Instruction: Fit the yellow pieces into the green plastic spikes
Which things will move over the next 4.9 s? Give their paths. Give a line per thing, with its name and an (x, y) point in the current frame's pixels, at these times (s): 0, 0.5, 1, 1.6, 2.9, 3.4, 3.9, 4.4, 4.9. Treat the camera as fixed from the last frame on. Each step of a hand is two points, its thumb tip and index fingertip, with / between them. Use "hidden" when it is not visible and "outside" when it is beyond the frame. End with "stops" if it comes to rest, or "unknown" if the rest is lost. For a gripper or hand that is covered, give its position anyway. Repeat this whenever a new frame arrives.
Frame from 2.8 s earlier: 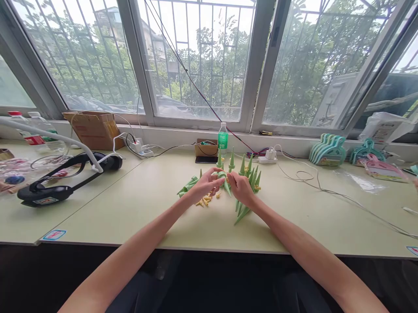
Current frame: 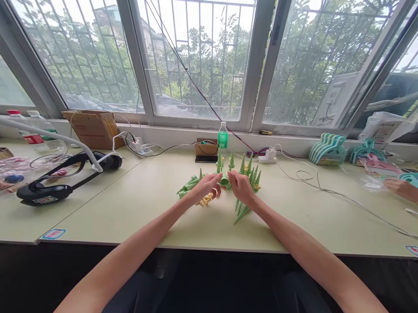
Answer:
left hand: (224, 174)/(225, 184) (227, 180)/(226, 181) (228, 182)/(226, 182) (226, 182)/(224, 183) (224, 174)/(223, 179) (223, 176)/(224, 180) (226, 179)/(222, 177) (227, 182)/(222, 177) (227, 182)/(223, 180)

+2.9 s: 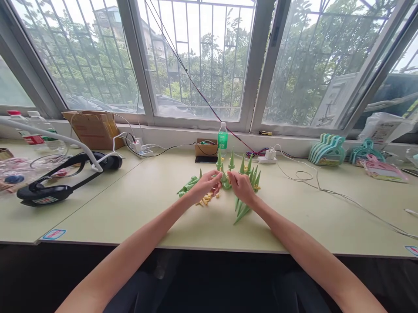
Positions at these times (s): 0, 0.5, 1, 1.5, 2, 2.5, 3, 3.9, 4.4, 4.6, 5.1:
green plastic spike: (224, 177) (225, 181) (226, 183) (226, 186) (226, 185) (225, 184) (222, 186) stops
left hand: (223, 174)/(223, 179) (223, 176)/(224, 180) (226, 179)/(222, 177) (227, 183)/(222, 177) (227, 183)/(223, 181) (226, 179)/(225, 176) (226, 178)/(227, 174) (226, 184)/(230, 170) (226, 185)/(229, 172) (227, 185)/(229, 173) (224, 177)/(229, 173)

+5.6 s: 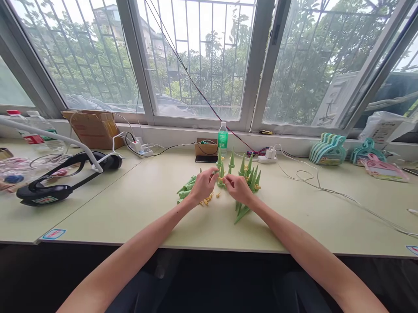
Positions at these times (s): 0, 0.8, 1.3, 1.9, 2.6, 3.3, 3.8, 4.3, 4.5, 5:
green plastic spike: (215, 180) (214, 185) (215, 188) (215, 193) (214, 199) stops
small yellow plastic piece: (224, 179) (220, 191) (220, 183) (221, 180) (224, 175) stops
left hand: (218, 174)/(220, 173) (218, 175)/(218, 176) (218, 178)/(218, 179) (221, 189)/(221, 190) (222, 175)/(223, 180) (224, 180)/(224, 183) (224, 179)/(224, 184) (223, 177)/(221, 181) stops
right hand: (224, 179)/(227, 187) (222, 195)/(222, 197) (223, 183)/(224, 186) (223, 180)/(223, 182) (227, 175)/(227, 177) stops

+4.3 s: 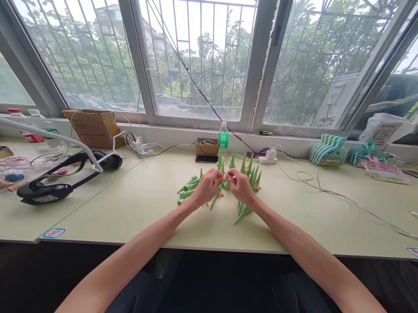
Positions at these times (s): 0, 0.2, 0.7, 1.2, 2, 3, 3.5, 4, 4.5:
green plastic spike: (214, 199) (214, 199) (214, 199) (214, 199) (214, 199) (214, 197) (214, 193) (214, 186) (214, 185)
left hand: (223, 177)/(222, 181) (224, 176)/(223, 181) (222, 175)/(220, 181) (223, 175)/(221, 181) (220, 176)/(219, 179) (221, 187)/(220, 187) (220, 182)/(222, 183) (219, 175)/(219, 176) (219, 173)/(218, 175)

